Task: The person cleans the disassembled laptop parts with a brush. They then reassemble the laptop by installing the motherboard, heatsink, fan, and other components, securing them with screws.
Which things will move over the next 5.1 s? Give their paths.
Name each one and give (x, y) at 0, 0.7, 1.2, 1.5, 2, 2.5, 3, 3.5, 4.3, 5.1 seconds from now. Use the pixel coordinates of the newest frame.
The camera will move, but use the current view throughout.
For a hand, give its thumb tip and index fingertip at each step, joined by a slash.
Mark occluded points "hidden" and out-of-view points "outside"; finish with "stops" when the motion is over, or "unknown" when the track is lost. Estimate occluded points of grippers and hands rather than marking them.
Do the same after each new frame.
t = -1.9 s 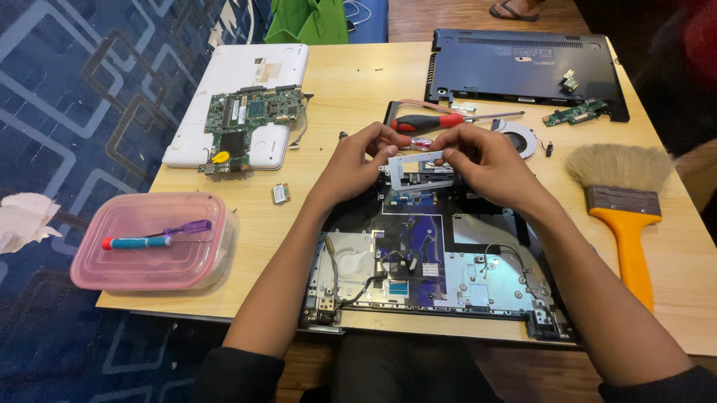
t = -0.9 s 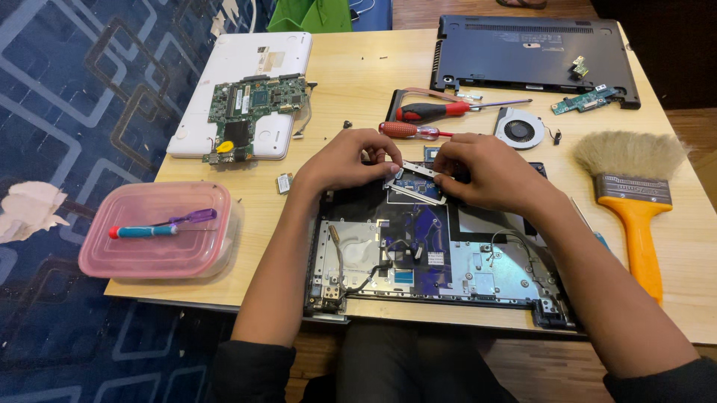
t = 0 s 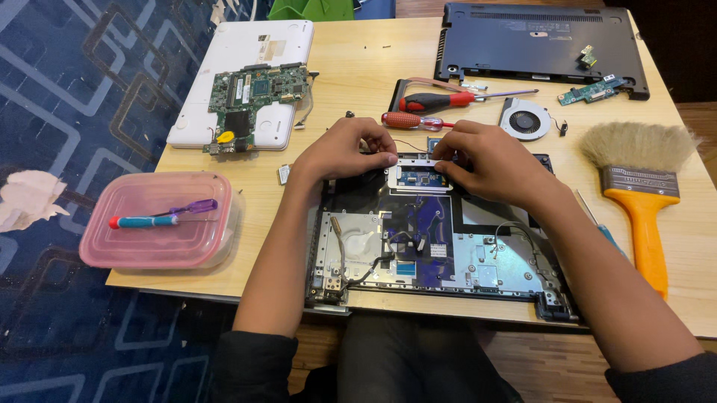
silver metal touchpad bracket: (420, 176) (420, 179) (421, 179) (421, 183) (417, 181) (420, 178) (406, 153) (409, 170) (397, 187) (411, 176)
left hand: (394, 162)/(393, 157) (396, 167)/(394, 161) (401, 170)/(400, 160) (403, 178)/(401, 165) (396, 177)/(392, 165) (401, 172)/(396, 164) (404, 118)/(404, 119) (412, 136)/(412, 132) (430, 160)/(435, 126) (408, 170)/(410, 159)
right hand: (440, 169)/(442, 162) (441, 170)/(442, 164) (446, 188)/(443, 165) (441, 193)/(444, 168) (431, 185)/(439, 165) (443, 171)/(445, 157) (440, 179)/(435, 169) (438, 168)/(428, 157) (437, 168)/(427, 136) (453, 191)/(452, 184)

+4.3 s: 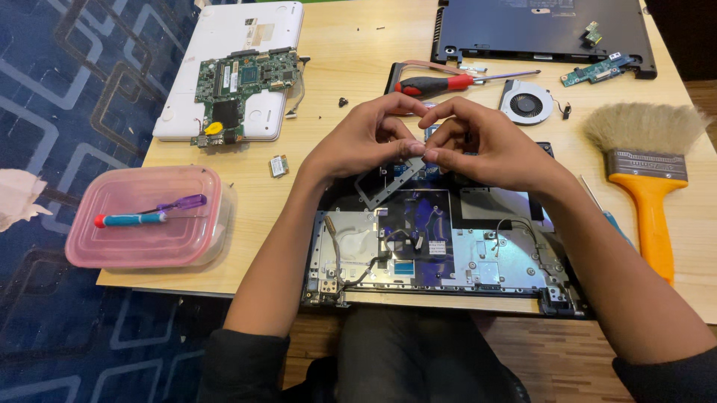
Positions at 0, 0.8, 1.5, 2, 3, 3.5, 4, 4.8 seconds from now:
silver metal touchpad bracket: (391, 179) (405, 167) (413, 169) (412, 173) (416, 169) stops
left hand: (424, 151)/(429, 113) (401, 161)/(403, 149) (412, 161)/(407, 155) (379, 168)/(384, 155) (384, 158)/(388, 152) (385, 161)/(388, 156) (395, 177)/(397, 152) (395, 179)/(394, 155)
right hand: (432, 159)/(421, 125) (449, 182)/(448, 175) (444, 175)/(440, 154) (447, 176)/(441, 154) (434, 186)/(439, 152) (435, 183)/(442, 154) (458, 166)/(461, 160) (464, 152)/(462, 154)

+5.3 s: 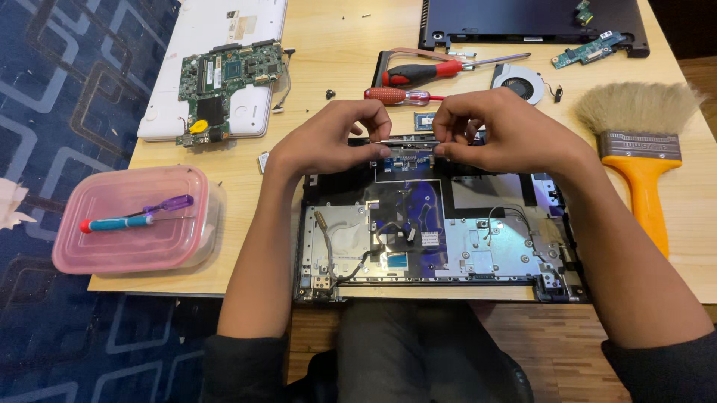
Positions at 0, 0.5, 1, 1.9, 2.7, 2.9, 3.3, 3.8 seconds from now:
silver metal touchpad bracket: (408, 149) (405, 168) (407, 163) (411, 161) (409, 160) (412, 166) (411, 188) (416, 147)
left hand: (387, 153)/(385, 141) (382, 179)/(379, 150) (387, 161)/(382, 150) (386, 156)/(382, 150) (394, 139)/(388, 145) (404, 148)/(400, 150) (422, 159)/(432, 149) (401, 138)/(392, 121)
right hand: (440, 153)/(444, 144) (439, 162)/(445, 153) (439, 157)/(445, 144) (434, 165)/(441, 143) (440, 165)/(443, 143) (437, 175)/(443, 158) (429, 175)/(427, 166) (431, 128)/(422, 125)

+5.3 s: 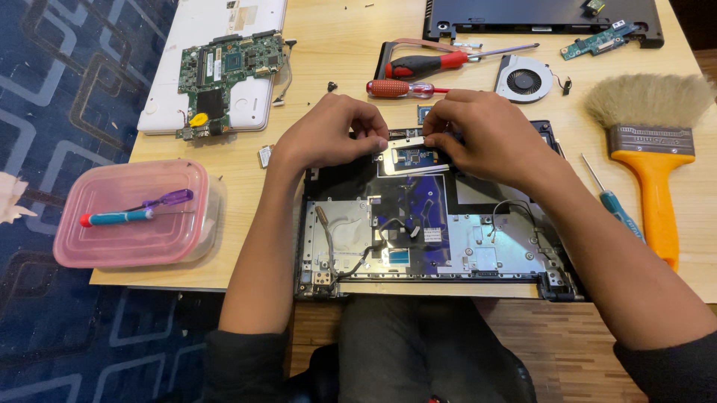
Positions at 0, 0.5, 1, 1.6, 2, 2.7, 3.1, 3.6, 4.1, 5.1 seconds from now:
silver metal touchpad bracket: (414, 156) (414, 147) (409, 153) (406, 160) (408, 161) (407, 160) (409, 159) (408, 160) (408, 160) (410, 130)
left hand: (379, 147)/(383, 144) (384, 128)/(385, 129) (379, 141)/(375, 141) (375, 150)/(374, 149) (368, 158)/(373, 149) (369, 153)/(372, 146) (372, 147)/(375, 143) (367, 159)/(370, 146) (366, 156)/(371, 147) (370, 117)/(375, 106)
right hand: (429, 141)/(435, 135) (431, 135)/(437, 126) (425, 144)/(432, 133) (425, 172)/(432, 144) (427, 170)/(432, 145) (427, 178)/(430, 146) (434, 167)/(433, 143) (434, 178)/(435, 146) (431, 177)/(432, 146) (428, 123)/(432, 88)

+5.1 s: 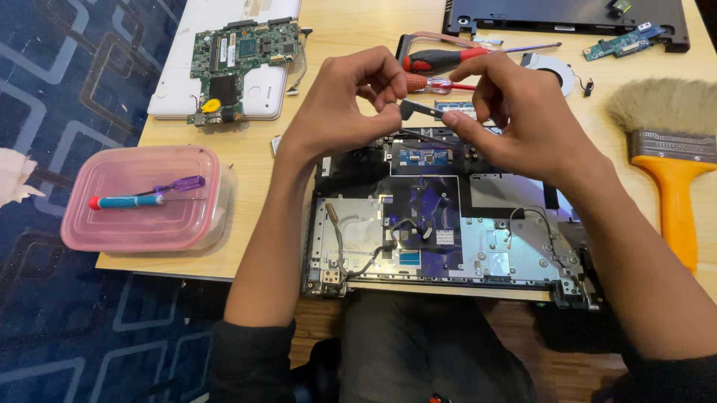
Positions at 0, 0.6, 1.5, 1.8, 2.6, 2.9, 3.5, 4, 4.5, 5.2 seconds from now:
silver metal touchpad bracket: (431, 125) (448, 141) (424, 156) (423, 158) stops
left hand: (391, 110)/(398, 99) (424, 121)/(421, 131) (397, 145)/(397, 137) (402, 153)/(400, 146) (386, 153)/(386, 149) (386, 154)/(386, 150) (384, 150)/(384, 148) (383, 151)/(385, 147) (384, 154)/(385, 147) (397, 175)/(386, 144)
right hand: (449, 118)/(456, 82) (449, 148)/(441, 122) (445, 149)/(449, 138) (446, 154)/(454, 149) (446, 148)/(447, 140) (444, 149)/(447, 142) (438, 164)/(446, 148) (429, 183)/(442, 151) (432, 186)/(443, 149) (450, 168)/(442, 145)

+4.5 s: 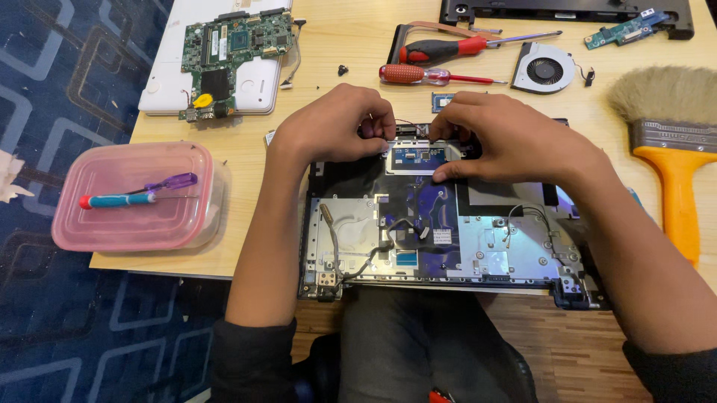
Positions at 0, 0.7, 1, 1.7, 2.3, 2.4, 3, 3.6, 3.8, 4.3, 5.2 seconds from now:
left hand: (383, 147)/(384, 141) (397, 169)/(385, 137) (392, 167)/(389, 139) (390, 147)/(383, 141) (438, 169)/(430, 141) (445, 173)/(431, 140) (443, 177)/(429, 142) (417, 168)/(433, 143) (403, 168)/(425, 146) (391, 175)/(422, 151) (383, 153)/(424, 138)
right hand: (432, 180)/(443, 142) (451, 161)/(442, 137) (464, 173)/(447, 136) (475, 139)/(467, 126) (474, 145)/(471, 137) (474, 145)/(470, 137) (474, 143)/(468, 138) (473, 144)/(469, 137) (473, 147)/(477, 135) stops

